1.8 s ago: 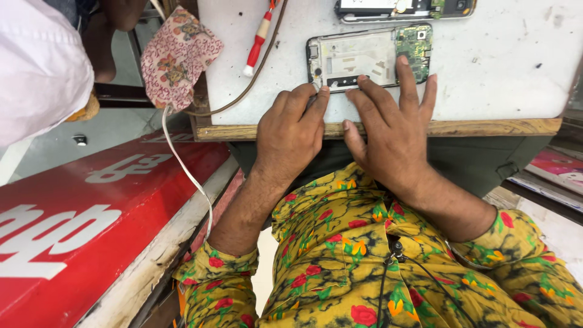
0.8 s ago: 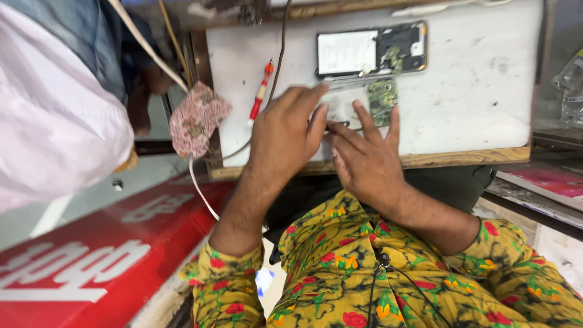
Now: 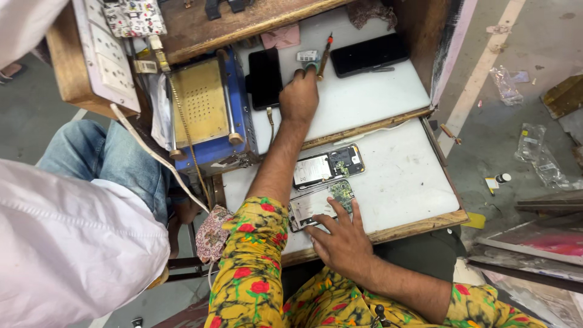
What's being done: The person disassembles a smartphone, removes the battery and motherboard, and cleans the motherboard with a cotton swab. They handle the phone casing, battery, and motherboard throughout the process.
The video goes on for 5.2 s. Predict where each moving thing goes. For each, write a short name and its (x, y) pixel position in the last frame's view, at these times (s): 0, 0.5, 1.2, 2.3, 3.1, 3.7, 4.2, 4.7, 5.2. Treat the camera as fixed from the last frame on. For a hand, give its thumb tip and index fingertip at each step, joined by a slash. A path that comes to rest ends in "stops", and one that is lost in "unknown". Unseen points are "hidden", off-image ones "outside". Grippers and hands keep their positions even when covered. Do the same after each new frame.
silver phone mid-frame with black rim: (321, 204) (314, 231) stops
green phone motherboard: (342, 193) (338, 224) stops
glue tube with green nozzle: (309, 58) (328, 132) (363, 261) (290, 268) (293, 266) (301, 263) (309, 268) (318, 265) (320, 266)
left hand: (310, 77)/(311, 68) (295, 134)/(294, 140) (354, 284)/(336, 251) (285, 272)/(281, 260) (282, 272)/(283, 258) (288, 273)/(290, 256) (310, 269)/(304, 256) (318, 265)/(313, 253) (320, 265)/(313, 252)
right hand: (316, 243)/(308, 229) (329, 260)/(319, 247) (366, 271)/(359, 249) (326, 275)/(322, 269) (327, 277)/(322, 270) (343, 271)/(319, 263) (350, 258)/(350, 255) (351, 261)/(351, 258) (350, 263)/(350, 260)

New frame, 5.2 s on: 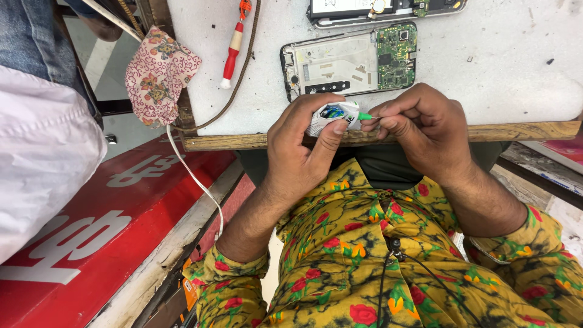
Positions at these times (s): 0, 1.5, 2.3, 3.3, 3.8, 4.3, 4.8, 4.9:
glue tube with green nozzle: (336, 117) outside stops
metal SIM ejector pin: (381, 118) hidden (570, 25) stops
left hand: (343, 120)/(336, 97) (340, 129)/(312, 93) (378, 133)/(366, 92) (375, 100)/(383, 81) (372, 98)/(379, 82) (379, 84)/(375, 76) (379, 111)/(387, 81) (378, 111)/(386, 83)
right hand: (388, 120)/(388, 114) (413, 87)/(407, 74) (440, 81)/(431, 60) (440, 75)/(430, 63) (427, 81)/(427, 67) (436, 80)/(433, 62) (420, 88)/(423, 79) (422, 92)/(423, 83)

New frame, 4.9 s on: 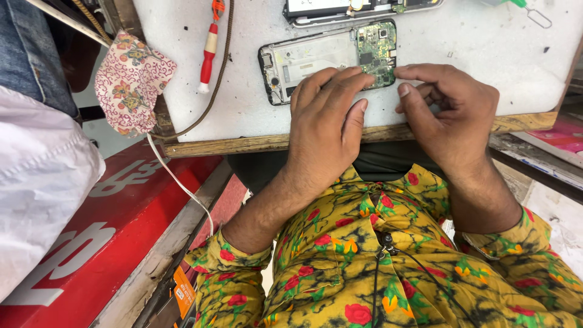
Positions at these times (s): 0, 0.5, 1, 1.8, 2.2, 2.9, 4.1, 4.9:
silver phone mid-frame with black rim: (328, 61) (324, 61) (323, 53) (328, 56) (352, 69) (366, 56) (432, 52) (454, 62)
green phone motherboard: (376, 53) (379, 56) (406, 69) outside stops
left hand: (362, 105)/(367, 76) (376, 86)/(373, 52) (358, 111)/(344, 76) (293, 105)/(273, 34) (333, 121)/(290, 83) (297, 64)/(297, 48) (453, 158)/(436, 91) (440, 161)/(456, 107)
right hand: (404, 84)/(405, 74) (401, 88)/(402, 81) (419, 73)/(437, 41) (453, 18)/outside (467, 33)/(466, 7) (452, 33)/outside outside outside

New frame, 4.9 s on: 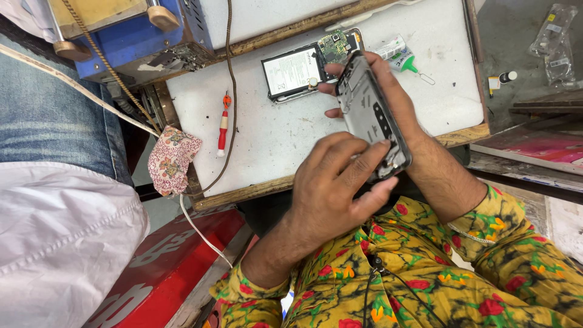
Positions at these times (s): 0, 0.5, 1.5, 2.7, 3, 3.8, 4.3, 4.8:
silver phone mid-frame with black rim: (372, 117) (352, 121) (351, 114) (254, 28) stops
green phone motherboard: (335, 46) (335, 46) (335, 46) (331, 52) (338, 67) (331, 59) (326, 57) (323, 51)
glue tube with green nozzle: (395, 54) (395, 54) (395, 54) (395, 54) (391, 54) hidden hidden (426, 60)
left hand: (391, 184)/(382, 143) (370, 180)/(352, 134) (343, 147)/(342, 115) (337, 80)/(324, 46) (343, 86)/(338, 33) (321, 60)/(322, 40) (311, 55)/(309, 38) (314, 57)/(311, 33)
right hand: (385, 68)/(351, 58) (384, 82)/(363, 61) (387, 85)/(372, 41) (398, 96)/(404, 82) (409, 58)/(408, 43) (342, 53)/(343, 47) (352, 52)/(352, 48) (346, 58)/(348, 49)

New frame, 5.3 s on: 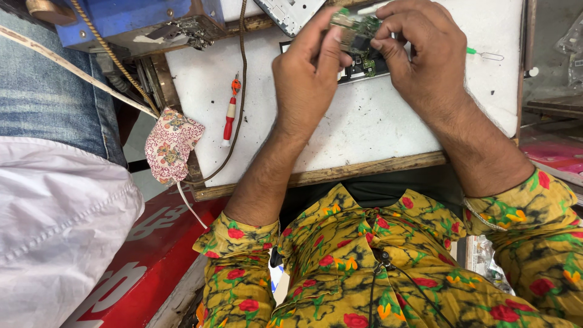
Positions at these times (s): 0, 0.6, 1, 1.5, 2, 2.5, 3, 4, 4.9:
silver phone mid-frame with black rim: (290, 11) (290, 11) (290, 11) (290, 11) (290, 11) (290, 11) (290, 11) (290, 11) outside
green phone motherboard: (357, 32) (366, 41) (355, 33) (362, 87) (347, 95) (345, 79) (351, 66) (341, 84) (370, 67)
left hand: (338, 37)/(338, 8) (349, 40)/(352, 21) (329, 30)/(335, 13) (333, 106)/(347, 97) (320, 124)/(310, 104) (336, 94)/(331, 76) (344, 83)/(337, 65) (292, 107)/(292, 105) (278, 8)/(261, 19)
right hand: (380, 37)/(388, 40) (375, 55)/(370, 23) (370, 56)/(372, 38) (375, 69)/(361, 46) (365, 74)/(349, 58) (357, 61)/(363, 54) (367, 47)/(368, 44) (360, 80)/(340, 64) (375, 68)/(348, 47)

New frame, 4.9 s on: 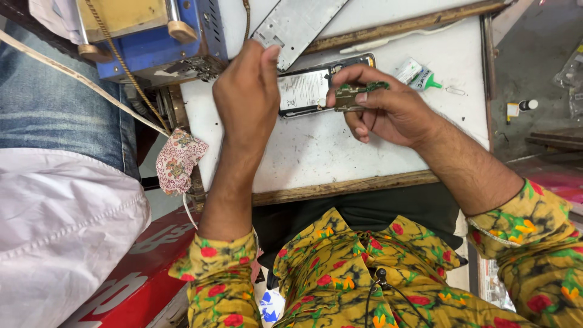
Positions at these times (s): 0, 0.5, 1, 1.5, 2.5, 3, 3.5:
silver phone mid-frame with black rim: (299, 24) outside outside stops
green phone motherboard: (355, 97) (346, 111) (344, 138) (342, 158) (340, 160) (334, 160) (342, 110)
white cleaning brush: (395, 38) (395, 38) (395, 38) (395, 38) (395, 38) (418, 33) (199, 10)
left hand: (280, 52)/(266, 60) (325, 18)/outside unknown
right hand: (361, 98)/(338, 82) (353, 91)/(324, 106) (346, 118)/(321, 141) (339, 146)/(327, 169) (334, 153)/(324, 171) (331, 163)/(320, 173) (327, 117)/(316, 111)

